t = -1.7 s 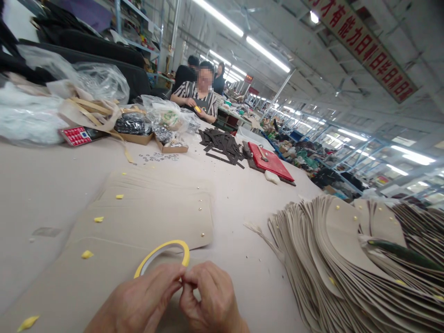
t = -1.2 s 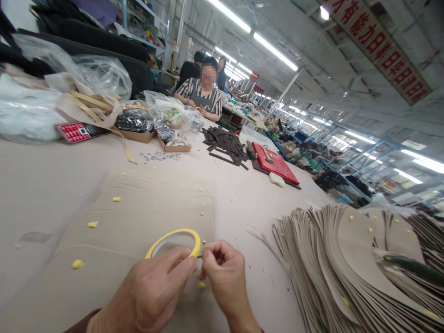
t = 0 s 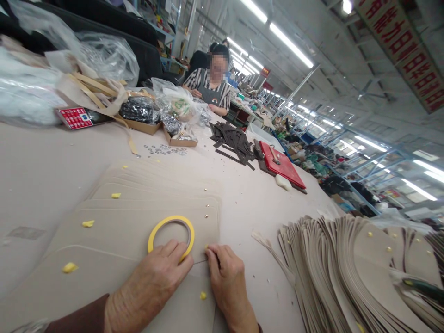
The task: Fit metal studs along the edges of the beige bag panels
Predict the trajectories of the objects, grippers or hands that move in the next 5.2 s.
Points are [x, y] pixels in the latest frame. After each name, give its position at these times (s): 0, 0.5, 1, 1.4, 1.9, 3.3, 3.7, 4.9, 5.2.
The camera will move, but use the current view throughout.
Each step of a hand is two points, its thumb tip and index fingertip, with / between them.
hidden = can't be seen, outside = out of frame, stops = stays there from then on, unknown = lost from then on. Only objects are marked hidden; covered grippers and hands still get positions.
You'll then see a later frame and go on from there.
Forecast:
yellow tape roll: [171, 240] [181, 243] [175, 248] [176, 236] [170, 235] hidden [165, 245] [173, 226] [175, 222]
fanned row of studded beige panels: [130, 248] [130, 248] [130, 248] [130, 248] [130, 248] [131, 227] [140, 228] stops
left hand: [172, 263]/[184, 268] [184, 260]/[200, 257] [184, 269]/[198, 264] [181, 254]/[192, 264] [170, 257]/[183, 264] unknown
right hand: [214, 251]/[206, 254] [208, 269]/[203, 265] [205, 269]/[194, 273] [206, 241]/[204, 246] [210, 229]/[204, 236] [207, 234]/[208, 221] [217, 258]/[210, 258] [205, 236]/[205, 243] [217, 230]/[215, 238]

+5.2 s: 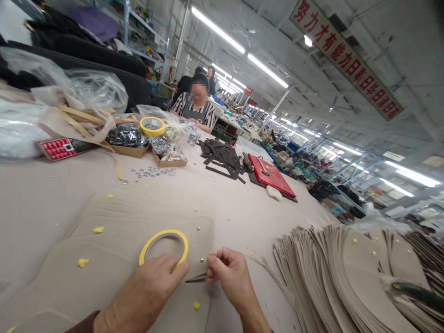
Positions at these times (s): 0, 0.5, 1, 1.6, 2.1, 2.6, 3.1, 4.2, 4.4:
yellow tape roll: [164, 252] [163, 255] [161, 255] [168, 252] [174, 261] [169, 261] [164, 253] [161, 246] [150, 235]
fanned row of studded beige panels: [125, 261] [125, 261] [125, 261] [125, 261] [125, 261] [125, 261] [125, 261] [125, 261] [122, 270]
left hand: [169, 272]/[183, 277] [163, 277]/[178, 281] [163, 274]/[177, 281] [177, 269]/[194, 262] [180, 285]/[197, 272] [175, 289]/[183, 301] [165, 277]/[178, 280] [163, 265]/[176, 267] [156, 250]/[169, 249]
right hand: [209, 255]/[208, 263] [205, 260]/[202, 271] [207, 261]/[203, 267] [203, 286]/[195, 289] [202, 283]/[191, 289] [197, 271]/[197, 278] [203, 256]/[201, 269] [203, 254]/[198, 259] [210, 249]/[208, 244]

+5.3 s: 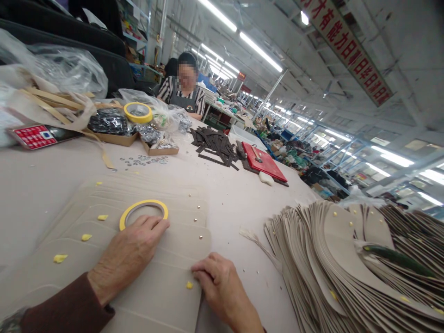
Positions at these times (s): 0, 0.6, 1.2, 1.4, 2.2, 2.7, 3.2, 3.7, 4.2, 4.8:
yellow tape roll: [144, 218] [170, 240] [167, 241] [164, 243] [157, 250] [158, 249] [158, 249] [164, 243] [169, 245] [168, 243]
left hand: [153, 230]/[165, 229] [179, 258]/[192, 239] [179, 260]/[189, 256] unknown
right hand: [200, 272]/[190, 273] [196, 258]/[189, 251] [197, 258]/[187, 263] [197, 259]/[187, 261] [199, 256]/[201, 263] [198, 272]/[192, 281] [203, 276]/[196, 283] [196, 280]/[190, 286] [193, 264]/[185, 267] [196, 249]/[196, 256]

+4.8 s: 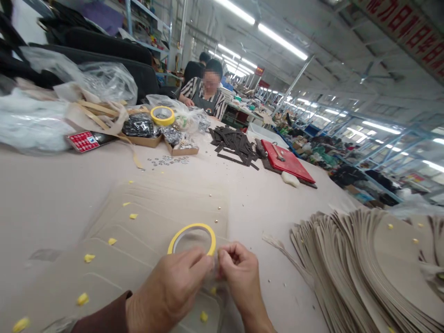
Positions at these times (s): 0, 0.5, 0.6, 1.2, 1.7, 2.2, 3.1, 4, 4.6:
yellow tape roll: [192, 244] [187, 237] [187, 237] [186, 238] [174, 216] [190, 236] [188, 233] [182, 231] [181, 231]
left hand: [201, 262]/[207, 278] [187, 260]/[202, 263] unknown
right hand: [219, 252]/[219, 260] [223, 251]/[220, 261] [221, 251]/[218, 258] [225, 255]/[221, 260] [217, 268]/[213, 276] [213, 255]/[203, 252] [224, 243]/[220, 247] [218, 255]/[212, 248] [217, 257]/[210, 260]

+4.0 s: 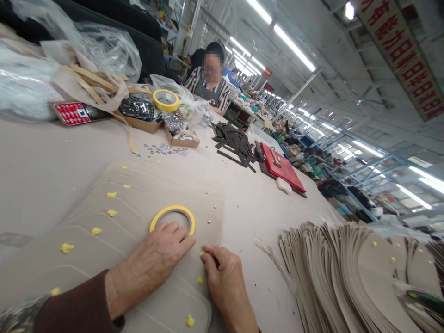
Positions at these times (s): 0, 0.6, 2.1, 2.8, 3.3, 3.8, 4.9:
yellow tape roll: [173, 226] [172, 226] [176, 216] [174, 218] [172, 201] [183, 214] [188, 222]
fanned row of studded beige panels: [136, 242] [136, 242] [136, 242] [136, 242] [137, 230] stops
left hand: [176, 247]/[187, 251] [174, 247]/[184, 254] [178, 233]/[188, 240] [177, 235]/[186, 241] [177, 216]/[185, 219] [187, 231]/[202, 230] [191, 240]/[197, 249]
right hand: [208, 254]/[202, 247] [206, 256]/[199, 259] [213, 226]/[210, 233] [214, 229]/[211, 233] [216, 221]/[210, 231] [215, 228]/[209, 226] [216, 231]/[214, 237]

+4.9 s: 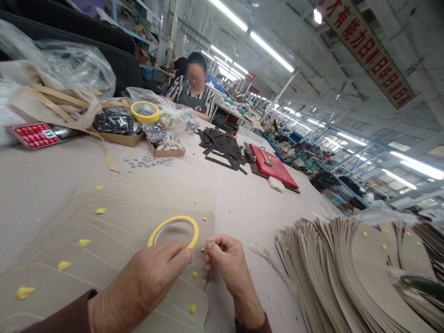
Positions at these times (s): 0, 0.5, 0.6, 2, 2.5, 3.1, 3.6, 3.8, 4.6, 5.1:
yellow tape roll: [173, 238] [167, 233] [167, 233] [170, 238] [169, 230] [164, 226] [158, 218] [154, 211] [164, 221] [168, 234]
left hand: [177, 258]/[185, 267] [168, 255]/[178, 259] [168, 255]/[177, 260] [178, 258]/[187, 259] [175, 249]/[182, 259] [168, 246]/[177, 250] [165, 233]/[175, 235] [161, 225]/[173, 224] [173, 235]/[185, 229] [178, 253]/[190, 246]
right hand: [205, 243]/[204, 249] [205, 250]/[201, 259] [205, 249]/[202, 249] [197, 257]/[188, 262] [208, 234]/[208, 239] [204, 233]/[201, 236] [204, 234]/[199, 239] [206, 234]/[203, 227] [207, 238]/[202, 235] [194, 253]/[185, 257]

